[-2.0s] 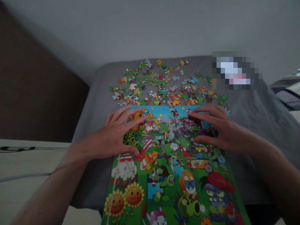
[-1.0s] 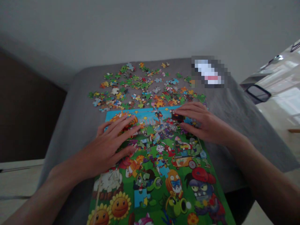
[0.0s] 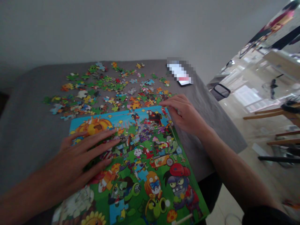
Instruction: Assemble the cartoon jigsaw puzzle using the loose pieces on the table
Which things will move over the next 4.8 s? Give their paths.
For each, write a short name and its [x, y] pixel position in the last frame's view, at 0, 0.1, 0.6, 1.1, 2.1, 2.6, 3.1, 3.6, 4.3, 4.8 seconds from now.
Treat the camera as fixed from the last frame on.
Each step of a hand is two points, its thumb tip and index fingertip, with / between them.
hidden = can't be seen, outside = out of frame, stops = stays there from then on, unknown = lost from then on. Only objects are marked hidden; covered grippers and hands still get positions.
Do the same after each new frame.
cartoon jigsaw puzzle board: [130, 167] [130, 167] [130, 167] [130, 167] [130, 167] [130, 167] [130, 167] [130, 167] [123, 153] [129, 156]
left hand: [110, 159]/[121, 141] [109, 159]/[122, 143] [105, 158]/[120, 144] [105, 156]/[120, 141] [108, 156]/[118, 137] [104, 151]/[113, 133] [67, 78]/[76, 72] [71, 97]/[59, 73] [70, 108]/[65, 76] [70, 109]/[61, 76]
right hand: [170, 108]/[157, 106] [169, 109]/[157, 108] [163, 122]/[154, 117] [158, 131]/[150, 123] [184, 93]/[176, 86] [177, 110]/[172, 102] [188, 103]/[183, 101] [161, 89]/[157, 89] [140, 111]/[135, 112] [140, 115]/[135, 116]

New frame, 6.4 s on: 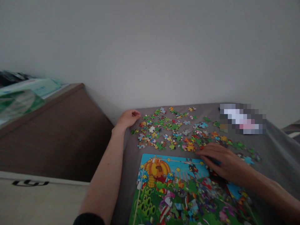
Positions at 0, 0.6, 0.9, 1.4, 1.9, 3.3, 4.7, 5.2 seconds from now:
left hand: [140, 116]/[140, 116] [143, 118]/[143, 119] [151, 120]/[149, 114] [150, 121]/[149, 114] [167, 114]/[166, 108] [166, 121]/[166, 117] [149, 117]/[151, 113] [147, 113]/[148, 113]

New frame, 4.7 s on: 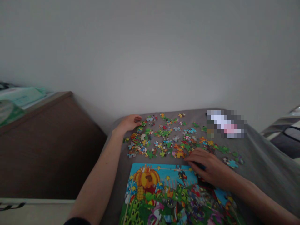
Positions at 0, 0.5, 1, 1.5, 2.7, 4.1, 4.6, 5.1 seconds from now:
green puzzle piece: [142, 125] [140, 122] [153, 124] hidden [171, 174] stops
left hand: [140, 124]/[143, 120] [138, 121]/[140, 120] [150, 124]/[150, 125] [176, 184]/[174, 176] [141, 124]/[149, 122] [173, 136]/[173, 126] [174, 140]/[172, 131] [163, 120]/[167, 116]

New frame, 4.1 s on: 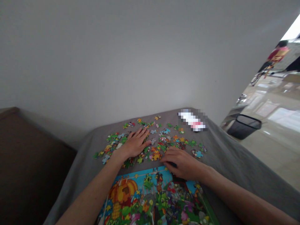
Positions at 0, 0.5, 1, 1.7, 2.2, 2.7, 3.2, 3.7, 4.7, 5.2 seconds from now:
left hand: [151, 141]/[150, 131] [151, 145]/[150, 136] [141, 126]/[145, 122] [137, 121]/[142, 117] [149, 127]/[151, 124] [147, 126]/[149, 123] [146, 121]/[147, 120] [130, 130]/[130, 128] [126, 131]/[127, 126] [127, 131]/[129, 127]
right hand: [165, 164]/[161, 166] [165, 164]/[161, 166] [164, 164]/[160, 167] [165, 165]/[162, 167] [165, 164]/[164, 166] [165, 164]/[162, 165] [165, 165]/[163, 166] [166, 161]/[162, 162] [175, 146]/[170, 140] [167, 138]/[163, 132]

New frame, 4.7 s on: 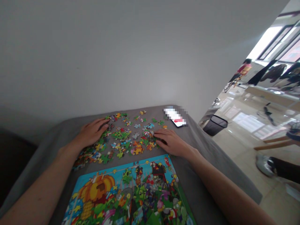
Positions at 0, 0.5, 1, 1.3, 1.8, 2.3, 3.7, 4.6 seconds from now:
light blue puzzle piece: [151, 126] [151, 126] [154, 129] [153, 135] [143, 178] [150, 163] hidden hidden
left hand: [106, 125]/[108, 121] [107, 125]/[110, 121] [107, 125]/[110, 121] [108, 125]/[110, 121] [108, 125]/[110, 121] [108, 126]/[110, 121] [132, 137]/[134, 128] [141, 147]/[142, 132]
right hand: [157, 141]/[152, 136] [150, 134]/[147, 128] [157, 131]/[153, 129] [153, 140]/[152, 137] [145, 182]/[141, 184] [153, 164]/[150, 166] [155, 156]/[154, 150] [162, 139]/[156, 137]

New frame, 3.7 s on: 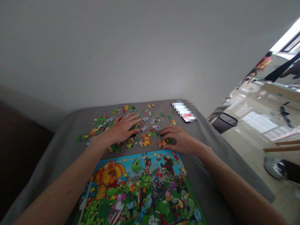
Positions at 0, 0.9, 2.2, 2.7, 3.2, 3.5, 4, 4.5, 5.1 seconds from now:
left hand: [140, 129]/[141, 120] [149, 139]/[150, 125] [129, 133]/[134, 120] [122, 148]/[132, 119] [131, 128]/[134, 127] [130, 135]/[130, 134] [129, 135]/[129, 133] [132, 132]/[131, 130] [132, 132]/[131, 130]
right hand: [163, 148]/[161, 142] [170, 133]/[163, 130] [158, 148]/[150, 139] [164, 141]/[158, 133] [164, 141]/[156, 136] [165, 140]/[156, 137] [164, 141]/[153, 141] [162, 144]/[151, 141] [164, 138]/[158, 128]

